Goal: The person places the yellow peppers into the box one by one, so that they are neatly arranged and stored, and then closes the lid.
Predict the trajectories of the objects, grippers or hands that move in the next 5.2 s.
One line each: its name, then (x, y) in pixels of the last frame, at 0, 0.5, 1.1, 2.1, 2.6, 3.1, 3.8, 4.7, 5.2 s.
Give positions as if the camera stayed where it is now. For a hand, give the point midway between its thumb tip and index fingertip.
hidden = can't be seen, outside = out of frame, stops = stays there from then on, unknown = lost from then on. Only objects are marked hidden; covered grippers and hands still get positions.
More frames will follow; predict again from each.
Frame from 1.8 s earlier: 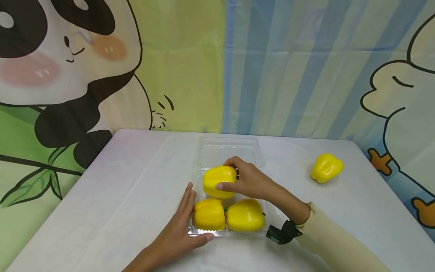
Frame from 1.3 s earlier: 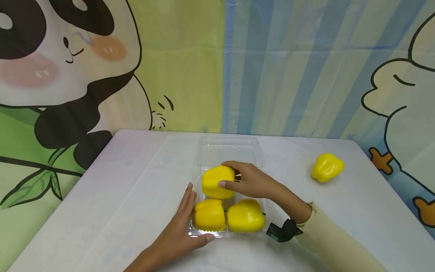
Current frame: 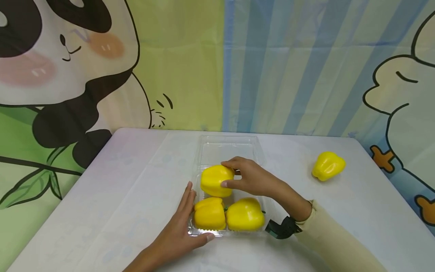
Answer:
right hand: (219, 176) (218, 176) (215, 182) (221, 182) (220, 181) (226, 180) (239, 179) (264, 172) (274, 173)

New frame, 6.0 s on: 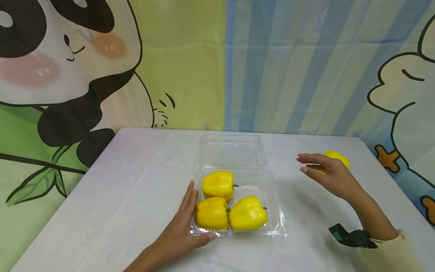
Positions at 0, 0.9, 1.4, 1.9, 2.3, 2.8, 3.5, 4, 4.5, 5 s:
yellow bell pepper: (334, 161) (334, 161) (331, 165) (327, 165) (321, 166) (317, 168) (311, 169) (308, 164) (302, 164) (297, 165)
right hand: (299, 164) (323, 154) (329, 155) (328, 158) (326, 162) (323, 164) (317, 166) (313, 162) (307, 163) (302, 163)

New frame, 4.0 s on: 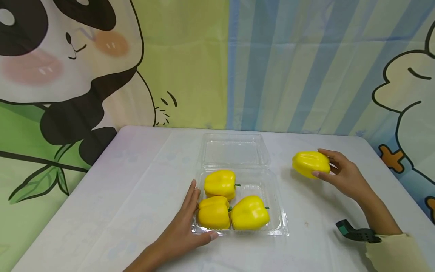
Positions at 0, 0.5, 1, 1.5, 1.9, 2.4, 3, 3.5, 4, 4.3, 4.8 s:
yellow bell pepper: (311, 164) (305, 165) (300, 165) (294, 167) (287, 168) (275, 172) (261, 177) (257, 181) (259, 183) stops
right hand: (316, 162) (310, 163) (305, 163) (299, 165) (291, 166) (280, 170) (265, 175) (259, 179) (260, 182) (258, 184) (257, 185)

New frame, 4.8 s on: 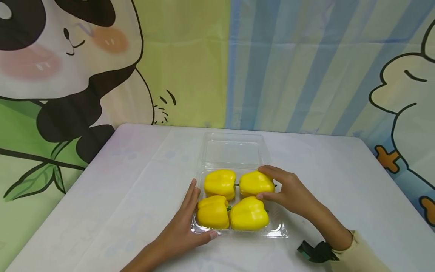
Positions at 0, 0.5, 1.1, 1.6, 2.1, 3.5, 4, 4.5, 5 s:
right hand: (256, 184) (254, 183) (255, 180) (253, 182) (253, 181) (271, 157) (268, 153) (267, 150) (264, 149)

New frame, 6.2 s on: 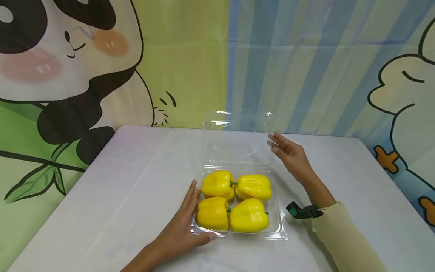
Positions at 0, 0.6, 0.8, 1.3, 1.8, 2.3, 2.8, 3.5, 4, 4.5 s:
clear plastic box with hinged lid: (237, 189) (238, 188) (238, 188) (238, 190) (238, 193) (238, 197) stops
right hand: (272, 140) (275, 138) (278, 137) (282, 146) (286, 162) (290, 176) (288, 189) (284, 200) (281, 214) (279, 214)

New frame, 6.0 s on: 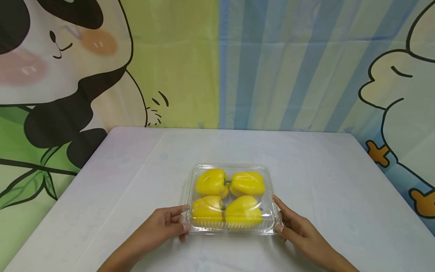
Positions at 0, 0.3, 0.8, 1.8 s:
left hand: (188, 216) (185, 221) (185, 227) (187, 227)

